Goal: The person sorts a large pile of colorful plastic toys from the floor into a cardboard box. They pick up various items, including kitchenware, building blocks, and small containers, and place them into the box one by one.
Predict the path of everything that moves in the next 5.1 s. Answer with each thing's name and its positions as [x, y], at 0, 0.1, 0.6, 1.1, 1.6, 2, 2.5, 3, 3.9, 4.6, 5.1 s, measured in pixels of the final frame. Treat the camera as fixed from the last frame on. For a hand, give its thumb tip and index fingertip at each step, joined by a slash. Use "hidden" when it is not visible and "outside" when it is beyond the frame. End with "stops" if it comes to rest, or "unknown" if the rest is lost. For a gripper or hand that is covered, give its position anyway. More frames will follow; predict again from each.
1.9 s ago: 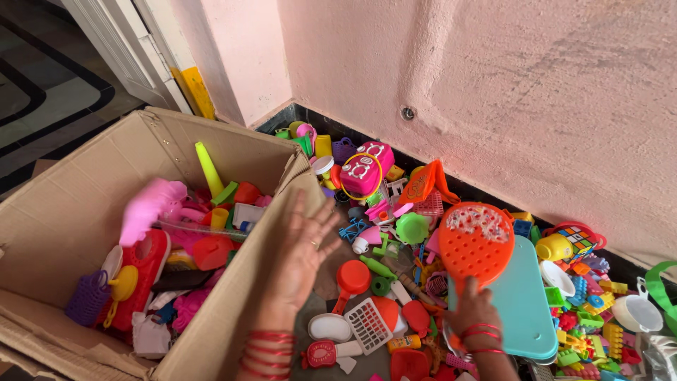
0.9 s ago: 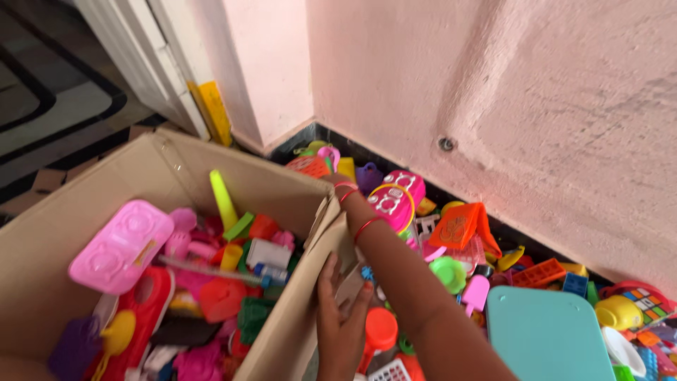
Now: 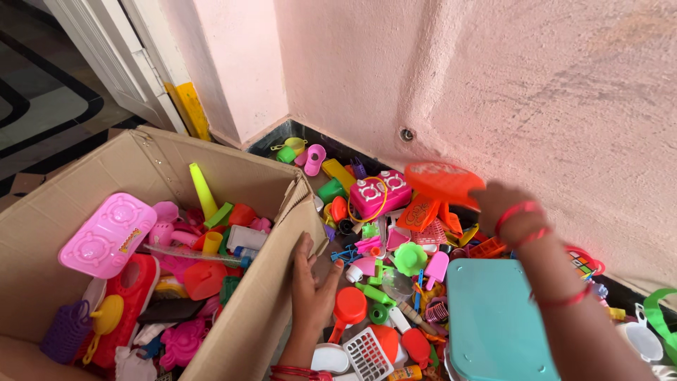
orange perforated paddle: [446, 182] [464, 202] [485, 249] stops
red mesh basket: hidden hidden hidden hidden [407, 302] [396, 302] [401, 303] [191, 211] stops
white triangular dish: hidden hidden hidden hidden hidden hidden [425, 292] [433, 284] [408, 284] [409, 294] [185, 287]
orange toy with gold lettering: [421, 213] [421, 213] [421, 213] [431, 217] [410, 225] stops
left hand: [340, 263]/[307, 235] [345, 264]/[315, 236] [357, 275]/[339, 248] [360, 282]/[347, 259] [414, 334]/[394, 270] [399, 323]/[391, 267] [403, 327]/[399, 271] [229, 279]/[255, 219] [402, 309]/[394, 265] [402, 321]/[395, 264] [286, 258]/[200, 239]
right hand: [489, 214]/[473, 197] [492, 237]/[485, 225] [418, 254]/[430, 234] [422, 252]/[424, 229] [428, 312]/[422, 303] [426, 289]/[417, 280] [418, 300]/[426, 283] [438, 282]/[439, 275] [420, 304]/[416, 275] [424, 301]/[415, 276] [410, 293]/[409, 274]

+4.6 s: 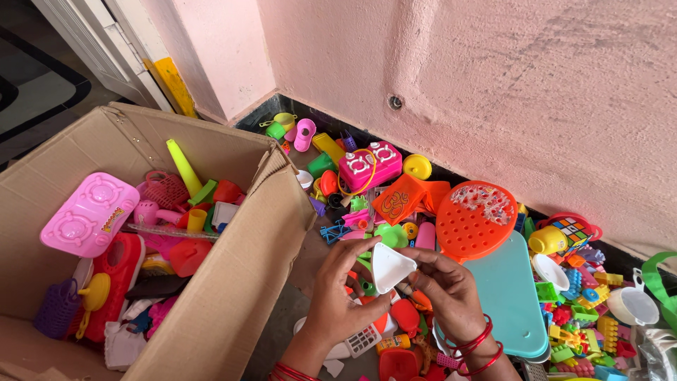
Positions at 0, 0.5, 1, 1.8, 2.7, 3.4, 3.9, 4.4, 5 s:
white triangular dish: [390, 268] [157, 266] stops
white toy dish rack: [362, 339] [362, 339] [354, 327] [383, 269] [396, 271] [392, 249] [390, 249] [386, 251] [389, 260]
left hand: [386, 296]/[378, 237] [262, 234]/[173, 217] [347, 249]/[326, 218] [384, 298]/[367, 233] [403, 308]/[374, 230] [372, 264]/[374, 245] [381, 271]/[368, 236] [385, 269]/[371, 243] [384, 273]/[378, 247]
right hand: [412, 276]/[403, 250] [400, 268]/[399, 249] [368, 325]/[381, 309] [398, 272]/[402, 269] [428, 278]/[381, 260] [393, 281]/[408, 239] [406, 267]/[408, 235] [397, 267]/[400, 254] [393, 273]/[398, 258]

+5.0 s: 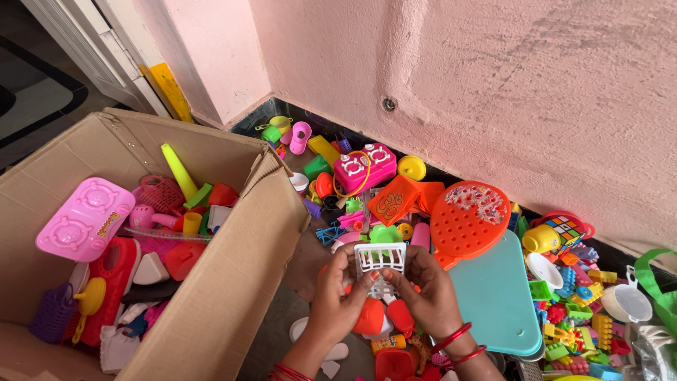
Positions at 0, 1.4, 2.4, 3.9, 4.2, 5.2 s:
white toy dish rack: [380, 260] [379, 255] [363, 234] [187, 201] stops
white oval dish with sticker: [299, 329] [299, 329] [299, 329] hidden [418, 276] [386, 270]
red and white toy squeezer: [334, 353] [334, 353] [334, 353] hidden [368, 297] [365, 303]
orange toy saucepan: [334, 283] [334, 283] [334, 283] [324, 249] stops
left hand: [375, 273]/[369, 248] [361, 269]/[360, 243] [340, 250]/[337, 228] [338, 255]/[326, 239] [368, 275]/[360, 255] [367, 265]/[375, 248]
right hand: [385, 273]/[390, 259] [391, 268]/[387, 252] [379, 246]/[383, 232] [387, 276]/[386, 252] [426, 266]/[427, 248] [410, 296]/[403, 292]

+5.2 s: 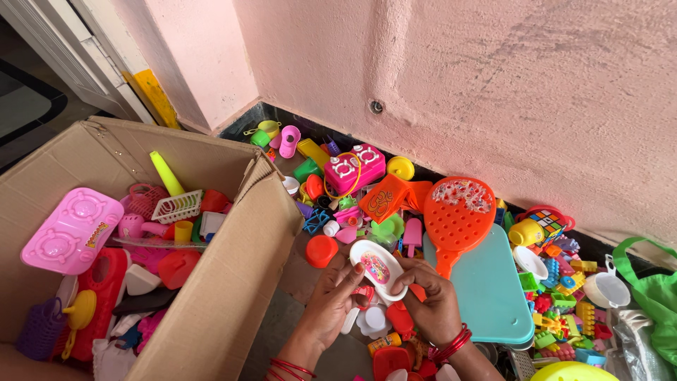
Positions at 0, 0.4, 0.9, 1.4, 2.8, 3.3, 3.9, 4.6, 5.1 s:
white oval dish with sticker: [378, 269] [381, 262] [382, 261] [373, 256] [216, 222] stops
red and white toy squeezer: [358, 304] [358, 304] [358, 304] [358, 304] [368, 291] [363, 271] [373, 266] [369, 267] [365, 272]
left hand: [359, 264]/[367, 248] [364, 273]/[358, 246] [374, 283]/[362, 242] [367, 276]/[354, 235] [371, 275]/[339, 244] [353, 265]/[339, 248] [368, 271]/[354, 242] [349, 266]/[362, 251] [369, 274]/[360, 254]
right hand: [402, 294]/[396, 290] [408, 286]/[396, 260] [410, 280]/[402, 253] [403, 263]/[401, 242] [395, 294]/[390, 279] [367, 302]/[390, 262] [381, 289]/[403, 249] [395, 278]/[369, 306] [358, 311]/[374, 274]

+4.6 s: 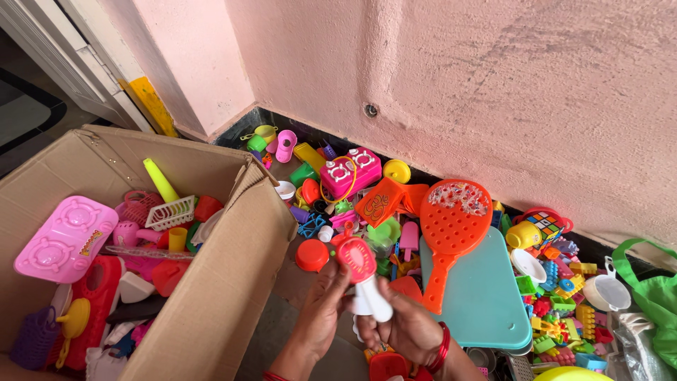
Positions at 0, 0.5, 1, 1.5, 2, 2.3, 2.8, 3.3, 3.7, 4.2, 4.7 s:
red and white toy squeezer: [362, 271] [358, 276] [361, 270] [364, 260] [337, 276] [334, 292] [330, 319] stops
orange square lid: [406, 289] [406, 289] [406, 289] [406, 289] [396, 292] [392, 294] [386, 271] [360, 267] [329, 268] [332, 268] [326, 269]
left hand: [342, 270]/[355, 255] [362, 278]/[353, 257] [336, 264]/[346, 247] [336, 265]/[344, 248] [342, 277]/[332, 257] [337, 293]/[313, 257] [376, 317]/[357, 257] [373, 295]/[345, 245] [340, 271]/[326, 252] [338, 268]/[333, 255] [319, 259]/[321, 253]
right hand: [388, 281]/[362, 310] [352, 315]/[368, 278] [353, 301]/[357, 290] [360, 295]/[353, 280] [377, 284]/[379, 269] [389, 305]/[388, 267] [410, 259]/[379, 259] [394, 264]/[375, 260] [366, 313]/[368, 292] [368, 342]/[362, 301] [388, 303]/[395, 284]

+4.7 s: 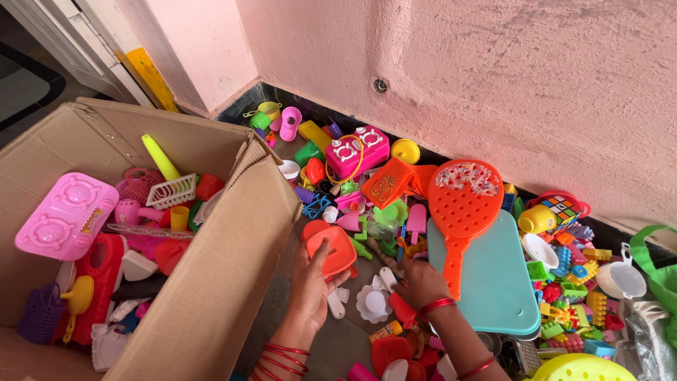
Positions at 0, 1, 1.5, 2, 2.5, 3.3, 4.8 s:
red and white toy squeezer: [399, 302] [393, 262] [361, 233] [355, 222] [287, 240] [167, 271] [167, 271]
orange square lid: [331, 252] [341, 309] [341, 310] [292, 291] [147, 297] [325, 289] [373, 337]
green flower-shaped dish: [390, 214] [390, 214] [390, 214] [390, 214] [390, 214] [387, 215] [338, 235]
clear plastic cup: [383, 226] [383, 226] [383, 226] [383, 226] [383, 226] hidden [380, 274]
small white plastic piece: hidden hidden [342, 260] [301, 217] [199, 162] hidden hidden
left hand: [324, 241]/[326, 235] [365, 281]/[357, 249] [354, 260]/[356, 259] [290, 227]/[301, 214] [122, 230]/[187, 179] [330, 239]/[339, 242] [327, 232]/[321, 219]
right hand: [393, 286]/[400, 267] [400, 271]/[399, 250] [378, 267]/[372, 247] [390, 243]/[374, 234] [204, 226]/[206, 179] [381, 231]/[393, 208] [373, 243]/[367, 243]

